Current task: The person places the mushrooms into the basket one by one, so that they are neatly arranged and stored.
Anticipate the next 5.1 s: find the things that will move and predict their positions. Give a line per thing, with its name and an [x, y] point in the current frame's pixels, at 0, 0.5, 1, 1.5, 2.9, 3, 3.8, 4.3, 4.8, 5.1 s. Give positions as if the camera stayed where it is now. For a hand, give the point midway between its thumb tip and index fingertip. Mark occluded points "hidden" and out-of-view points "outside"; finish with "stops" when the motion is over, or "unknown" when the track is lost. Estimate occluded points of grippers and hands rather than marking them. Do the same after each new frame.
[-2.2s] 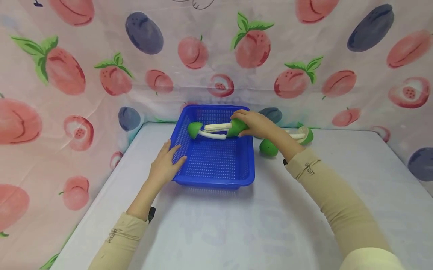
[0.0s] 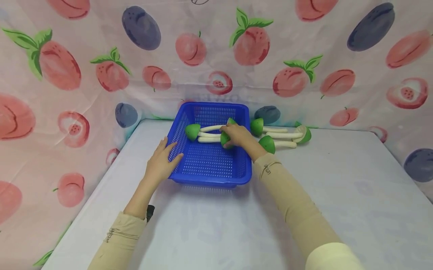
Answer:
right hand: [223, 138] [221, 132] [222, 128] [227, 124] [278, 137] [280, 137] [280, 140] stops

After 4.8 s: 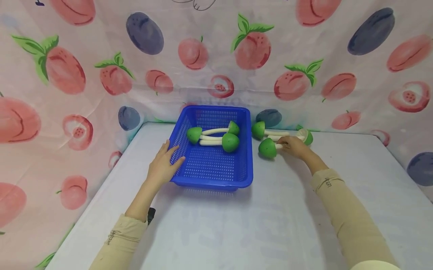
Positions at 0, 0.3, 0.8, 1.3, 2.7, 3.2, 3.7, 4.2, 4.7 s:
green-capped toy mushroom: [275, 147] [276, 145] [276, 139] [275, 134] [271, 117] [264, 107] [241, 98] [218, 89] [205, 94]
right hand: [280, 145] [281, 144] [279, 139] [279, 137] [271, 119] [264, 109] [243, 101] [219, 94] [206, 98]

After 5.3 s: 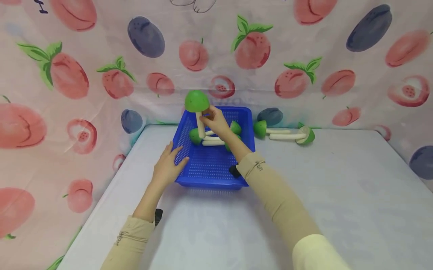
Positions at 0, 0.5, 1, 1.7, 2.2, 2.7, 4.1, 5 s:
green-capped toy mushroom: [198, 113] [194, 130] [201, 140] [203, 148] stops
right hand: [200, 114] [196, 129] [203, 140] [206, 147] [206, 148] [206, 148] [206, 149] [208, 137]

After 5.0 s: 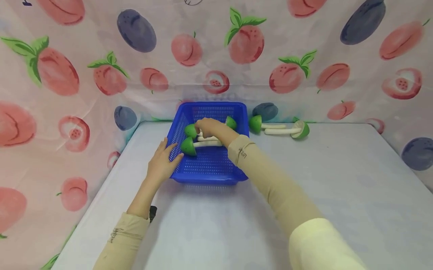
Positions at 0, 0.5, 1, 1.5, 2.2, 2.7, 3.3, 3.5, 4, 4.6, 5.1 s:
right hand: [203, 134] [209, 129] [230, 126] [270, 126] [301, 126] [304, 124] [301, 129] [299, 129] [301, 130] [301, 136] [303, 138]

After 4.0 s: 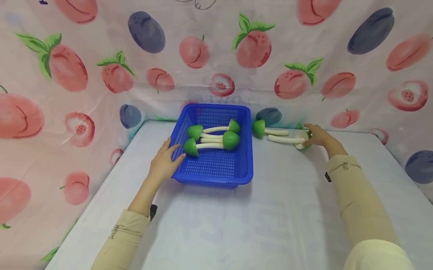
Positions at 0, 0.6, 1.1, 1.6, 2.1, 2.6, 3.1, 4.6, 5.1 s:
green-capped toy mushroom: [292, 140] [293, 142] [297, 143] [294, 140] [280, 135] [265, 132] [235, 139] [220, 154] [220, 155]
right hand: [304, 136] [304, 142] [306, 144] [303, 142] [288, 138] [274, 135] [247, 139] [225, 154] [223, 152]

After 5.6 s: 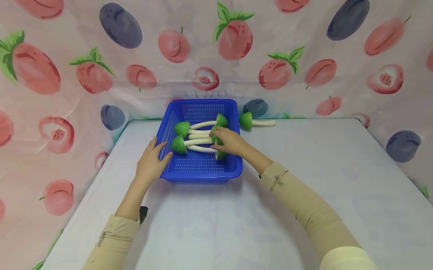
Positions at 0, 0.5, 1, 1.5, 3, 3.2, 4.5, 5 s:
green-capped toy mushroom: [255, 122] [255, 122] [255, 122] [252, 122] [252, 127] [254, 129] [251, 118] [242, 113]
right hand: [211, 143] [221, 130] [245, 123] [257, 122] [257, 126] [258, 127] [256, 119] [246, 115]

